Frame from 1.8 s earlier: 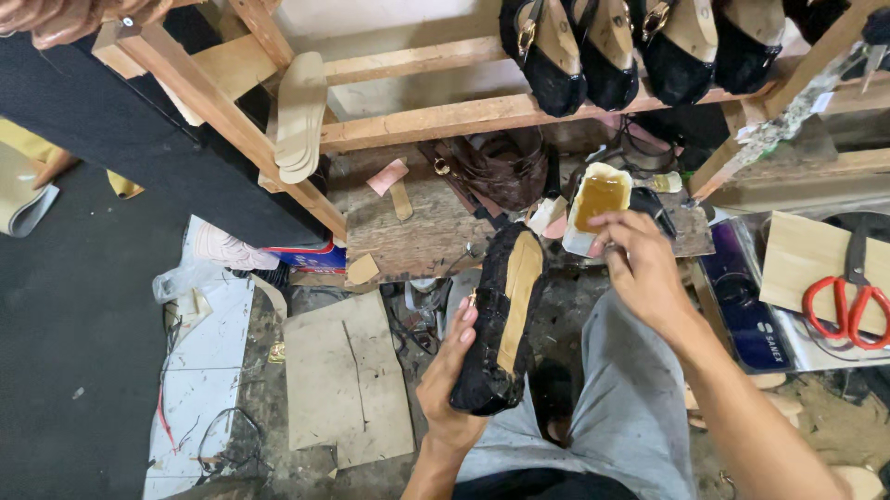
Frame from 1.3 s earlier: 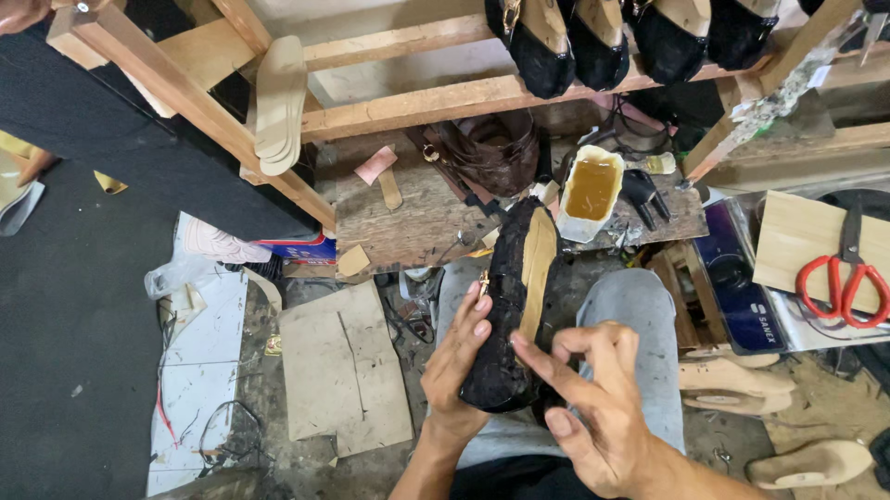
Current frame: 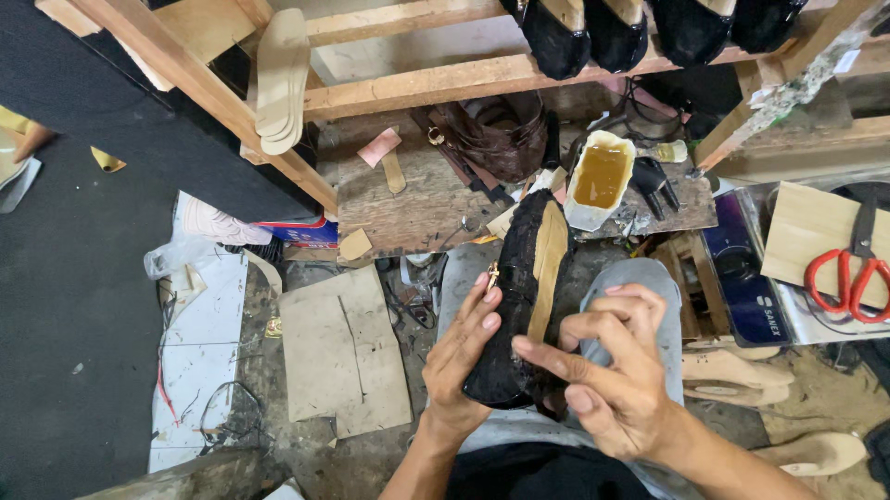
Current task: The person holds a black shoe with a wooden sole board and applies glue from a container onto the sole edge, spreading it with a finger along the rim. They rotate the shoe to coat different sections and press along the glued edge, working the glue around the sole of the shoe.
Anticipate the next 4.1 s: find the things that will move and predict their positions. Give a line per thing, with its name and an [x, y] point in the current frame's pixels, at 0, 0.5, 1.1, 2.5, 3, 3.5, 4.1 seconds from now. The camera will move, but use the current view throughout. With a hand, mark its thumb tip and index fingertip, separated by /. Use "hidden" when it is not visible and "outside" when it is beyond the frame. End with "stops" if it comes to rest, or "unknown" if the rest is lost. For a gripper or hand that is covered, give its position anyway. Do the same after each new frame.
black shoe on wooden last: [523, 299] [523, 301] [528, 309] [539, 323] [532, 348] [537, 361] [481, 335]
left hand: [522, 349]/[501, 311] [525, 353]/[501, 312] [524, 359]/[499, 306] [532, 366]/[512, 310] [536, 384]/[518, 308] [549, 405]/[526, 312] [404, 309]/[439, 280]
right hand: [570, 396]/[528, 346] [566, 386]/[526, 338] [565, 398]/[526, 348] [565, 405]/[531, 364] [574, 402]/[535, 351] [566, 405]/[535, 357] [589, 209]/[591, 181]

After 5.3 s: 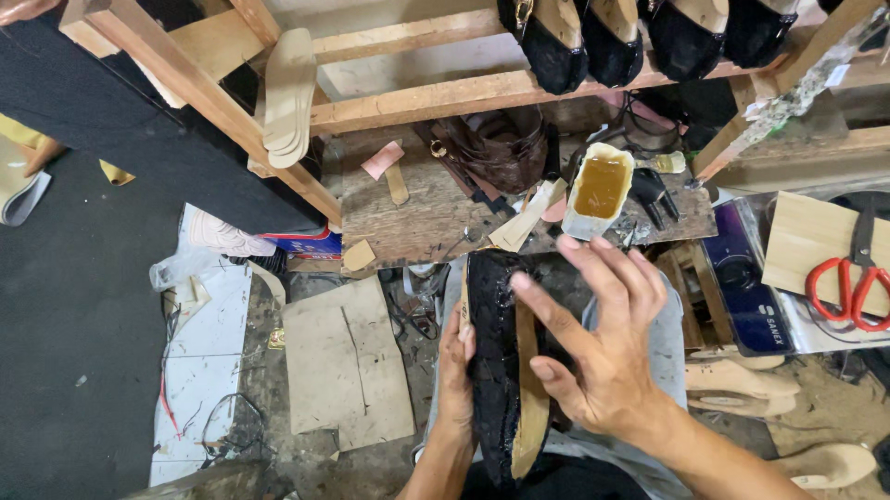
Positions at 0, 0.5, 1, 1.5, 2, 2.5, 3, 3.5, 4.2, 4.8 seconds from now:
black shoe on wooden last: [506, 368] [510, 371] [507, 370] [507, 373] [505, 370] [507, 371] [505, 370] [490, 358] [494, 336] [482, 314]
left hand: [462, 324]/[487, 286] [464, 326]/[489, 294] [467, 324]/[496, 295] [466, 322]/[494, 296] [463, 317]/[495, 299] [463, 318]/[495, 302] [457, 320]/[496, 305] [449, 311]/[491, 301] [458, 311]/[501, 301] [443, 291]/[486, 283]
right hand: [527, 362]/[517, 283] [535, 334]/[519, 272] [534, 329]/[516, 287] [530, 331]/[512, 292] [528, 351]/[513, 311] [530, 361]/[511, 322] [561, 354]/[521, 337] [549, 328]/[526, 315] [588, 236]/[550, 227] [496, 410]/[471, 363]

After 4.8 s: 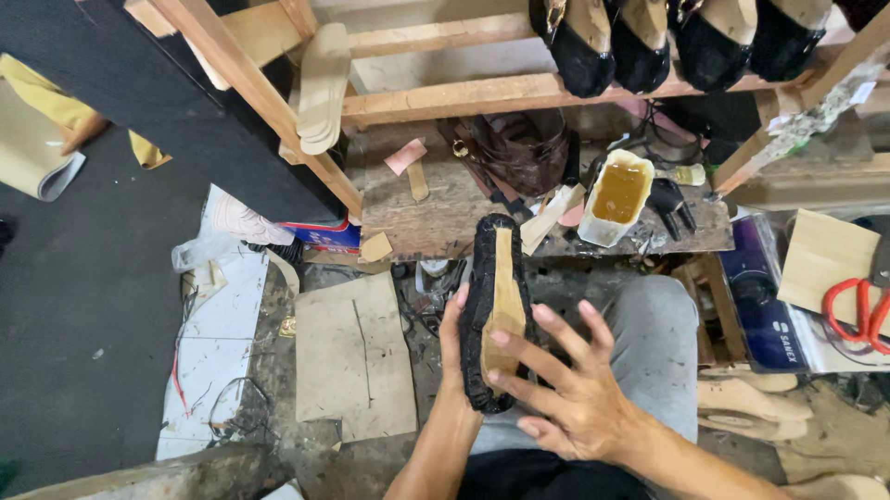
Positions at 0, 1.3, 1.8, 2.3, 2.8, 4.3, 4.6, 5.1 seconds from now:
black shoe on wooden last: [496, 312] [424, 123] outside outside outside hidden hidden hidden
black shoe on wooden last: hidden outside outside outside outside [523, 309] [447, 318] [474, 327]
left hand: [459, 287]/[502, 283] [398, 220]/[361, 174] outside outside outside [498, 349]/[464, 273] [423, 343]/[400, 309] [459, 364]/[435, 321]
right hand: [507, 404]/[484, 357] [659, 251]/[729, 214] [668, 245]/[727, 204] [669, 255]/[727, 220] [666, 254]/[723, 221] [613, 275]/[625, 249] [649, 232]/[629, 190] [655, 229]/[633, 210]

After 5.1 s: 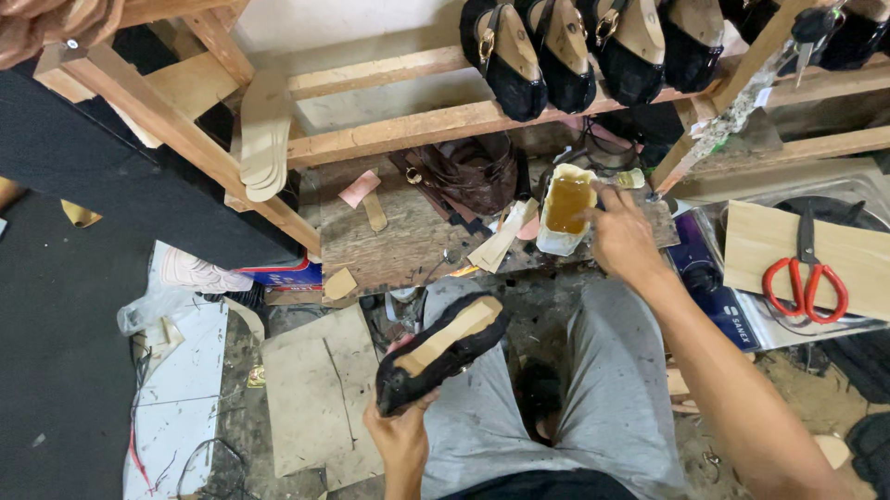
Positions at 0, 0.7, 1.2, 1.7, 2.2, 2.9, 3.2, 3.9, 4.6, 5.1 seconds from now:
black shoe on wooden last: [442, 350] [504, 299] [500, 304] [504, 311] [510, 320] [513, 322] [512, 322] [513, 322] [523, 334] [488, 312]
left hand: [431, 391]/[402, 350] [506, 359]/[494, 343] [502, 363]/[492, 347] [512, 371]/[491, 349] [512, 380]/[496, 357] [514, 388]/[500, 360] [515, 385]/[496, 358] [516, 387]/[500, 357] [522, 386]/[500, 349] [488, 353]/[467, 324]
right hand: [601, 232]/[578, 216] [617, 409]/[528, 324] [585, 402]/[534, 333] [582, 413]/[532, 355] [574, 405]/[532, 353] [574, 411]/[533, 361] [581, 431]/[535, 378] [576, 433]/[537, 379] [556, 439]/[531, 405] [593, 224]/[575, 196]

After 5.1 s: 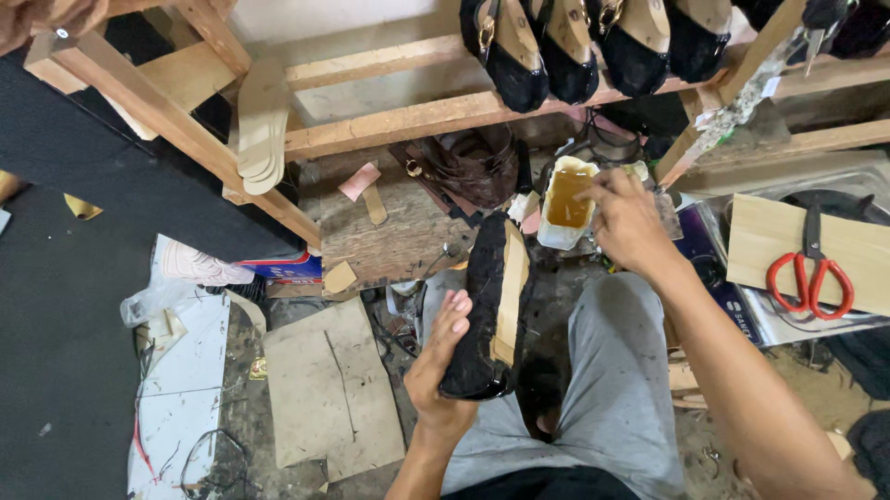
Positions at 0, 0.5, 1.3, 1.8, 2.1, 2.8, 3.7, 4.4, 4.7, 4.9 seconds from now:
black shoe on wooden last: [489, 306] [483, 304] [508, 314] [520, 335] [521, 353] [523, 372] [526, 377] [519, 370] [521, 380] [520, 382]
left hand: [489, 346]/[468, 317] [492, 346]/[472, 311] [507, 355]/[492, 320] [509, 365]/[495, 320] [523, 383]/[502, 321] [535, 401]/[507, 325] [537, 419]/[510, 328] [524, 404]/[511, 332] [527, 411]/[512, 327] [529, 411]/[512, 328]
right hand: [597, 216]/[579, 188] [591, 254]/[578, 247] [592, 388]/[525, 340] [592, 405]/[532, 366] [580, 406]/[531, 357] [576, 409]/[531, 363] [569, 413]/[530, 367] [560, 395]/[531, 351] [561, 374]/[528, 337] [563, 373]/[527, 336]

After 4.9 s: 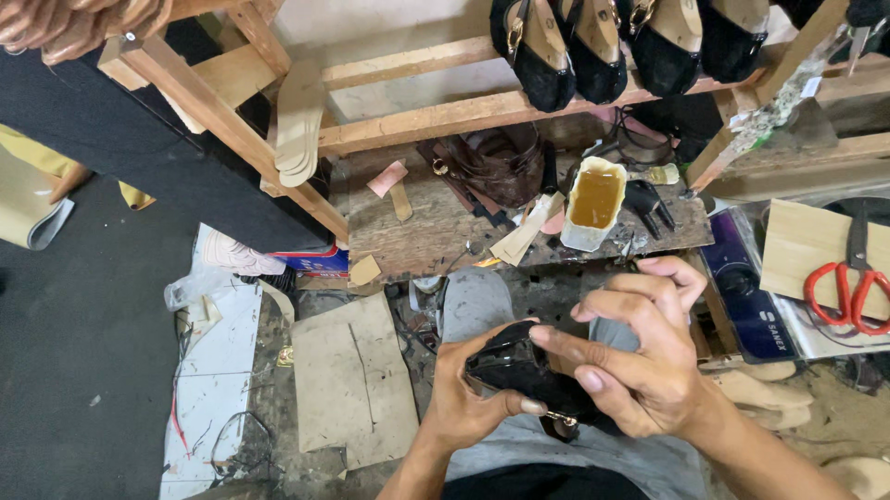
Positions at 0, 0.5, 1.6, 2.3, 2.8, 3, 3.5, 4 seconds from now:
black shoe on wooden last: [540, 379] [538, 365] [513, 367] [518, 376] stops
left hand: [547, 407]/[533, 325] [525, 380]/[519, 323] [453, 328]/[498, 297] [479, 335]/[494, 296] [477, 330]/[501, 296] [479, 331]/[502, 292] [479, 328]/[503, 295] [491, 328]/[504, 299]
right hand: [582, 370]/[548, 332] [595, 393]/[555, 365] [623, 240]/[597, 227] [547, 367]/[531, 298] [551, 347]/[531, 292] [550, 346]/[531, 291] [554, 344]/[535, 299] [565, 335]/[548, 294]

